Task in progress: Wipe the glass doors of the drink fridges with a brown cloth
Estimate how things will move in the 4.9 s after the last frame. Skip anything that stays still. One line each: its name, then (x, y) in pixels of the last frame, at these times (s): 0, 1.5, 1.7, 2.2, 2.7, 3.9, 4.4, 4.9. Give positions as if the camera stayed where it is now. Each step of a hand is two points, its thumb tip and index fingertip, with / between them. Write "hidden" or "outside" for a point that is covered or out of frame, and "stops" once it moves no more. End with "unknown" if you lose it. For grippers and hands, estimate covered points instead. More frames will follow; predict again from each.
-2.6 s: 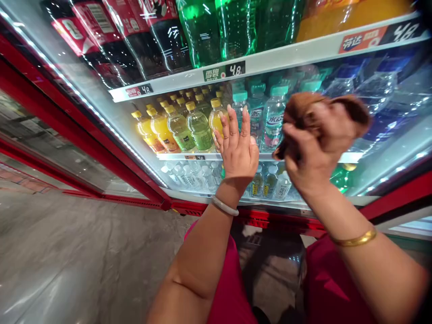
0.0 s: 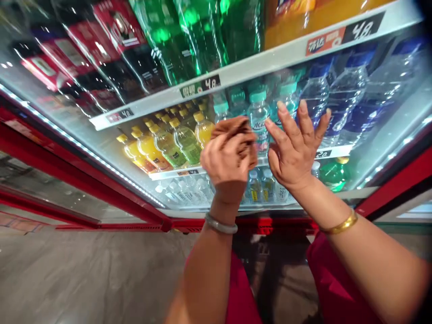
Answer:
brown cloth: (233, 140) (249, 140) (240, 141) (231, 140) (258, 138) (263, 161) (248, 132) (284, 134)
left hand: (247, 149)/(240, 134) (254, 152)/(253, 132) (250, 151)/(248, 132) (238, 149)/(218, 122) (284, 151)/(268, 126) (274, 174)/(273, 158) (253, 141)/(247, 120) (281, 142)/(281, 122)
right hand: (270, 144)/(265, 120) (271, 143)/(280, 116) (272, 144)/(277, 116) (271, 144)/(269, 116) (274, 145)/(277, 118) (277, 143)/(296, 114) (281, 142)/(297, 110) (311, 137)/(324, 109)

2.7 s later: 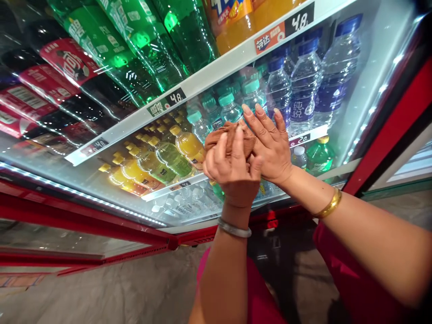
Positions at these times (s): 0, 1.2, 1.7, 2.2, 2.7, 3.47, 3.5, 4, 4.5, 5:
brown cloth: (228, 144) (244, 163) (219, 139) (253, 134) (265, 133) (274, 112) (274, 111) (287, 105) (293, 113) (303, 126)
left hand: (255, 151)/(235, 130) (259, 173)/(252, 158) (227, 146)/(214, 129) (253, 142)/(246, 124) (270, 141)/(265, 122) (282, 124)/(278, 97) (278, 123)/(272, 96) (290, 119)/(291, 94) (297, 124)/(299, 105) (306, 135)/(314, 122)
right hand: (248, 145)/(240, 121) (252, 143)/(255, 115) (254, 142)/(254, 111) (281, 130)/(280, 105) (296, 122)/(301, 93) (323, 103)/(341, 61) (325, 103)/(343, 60) (335, 101)/(352, 59) (362, 85)/(367, 47) (346, 94)/(368, 47)

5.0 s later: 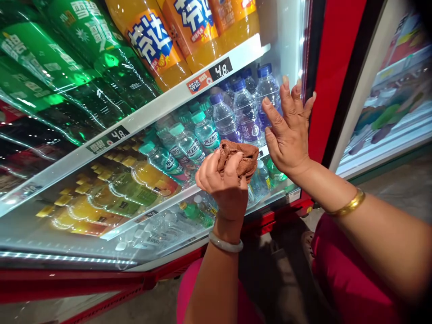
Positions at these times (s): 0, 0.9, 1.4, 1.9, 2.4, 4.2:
brown cloth: (236, 159) (176, 193) (125, 220) (139, 215) (127, 224) (136, 199)
left hand: (241, 166)/(243, 156) (181, 199)/(170, 188) (135, 224)/(107, 215) (147, 219)/(127, 208) (135, 230)/(109, 219) (102, 237)/(91, 212)
right hand: (266, 130)/(263, 103) (209, 192)/(182, 188) (191, 194)/(169, 185) (184, 202)/(159, 196) (181, 204)/(157, 198) (154, 209)/(120, 213)

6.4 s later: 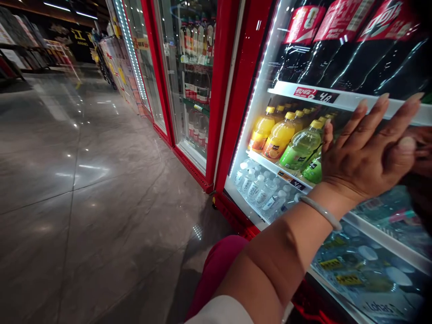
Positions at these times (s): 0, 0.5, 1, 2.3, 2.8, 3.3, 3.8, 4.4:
brown cloth: hidden hidden outside outside outside (427, 102) (369, 96) (349, 104)

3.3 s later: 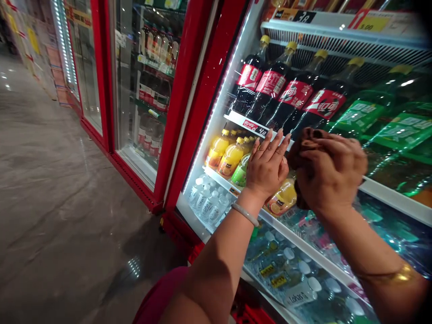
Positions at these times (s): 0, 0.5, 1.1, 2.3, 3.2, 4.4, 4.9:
brown cloth: (311, 151) (285, 141) (276, 144) (356, 187) outside outside outside
left hand: (282, 159)/(287, 137) (263, 145)/(266, 127) (265, 145)/(265, 123) (332, 180)/(348, 153) outside outside outside
right hand: (301, 166)/(303, 158) (279, 155)/(277, 149) (269, 165)/(262, 156) (340, 200)/(344, 194) outside outside outside

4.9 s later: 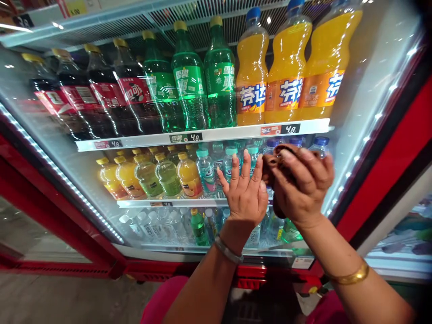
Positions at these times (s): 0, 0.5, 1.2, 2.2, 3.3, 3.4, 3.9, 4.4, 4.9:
brown cloth: (285, 164) (284, 176) hidden (318, 171) (265, 178) (258, 185) (218, 180) (232, 178) (233, 179)
left hand: (260, 184)/(258, 157) (260, 181)/(257, 156) (261, 183)/(262, 159) (263, 184)/(265, 160) (230, 199)/(230, 177) (228, 200)/(229, 177) (248, 239)/(241, 202) (265, 238)/(258, 204) (246, 195)/(247, 182)
right hand: (275, 176)/(271, 169) (272, 187)/(271, 183) unknown

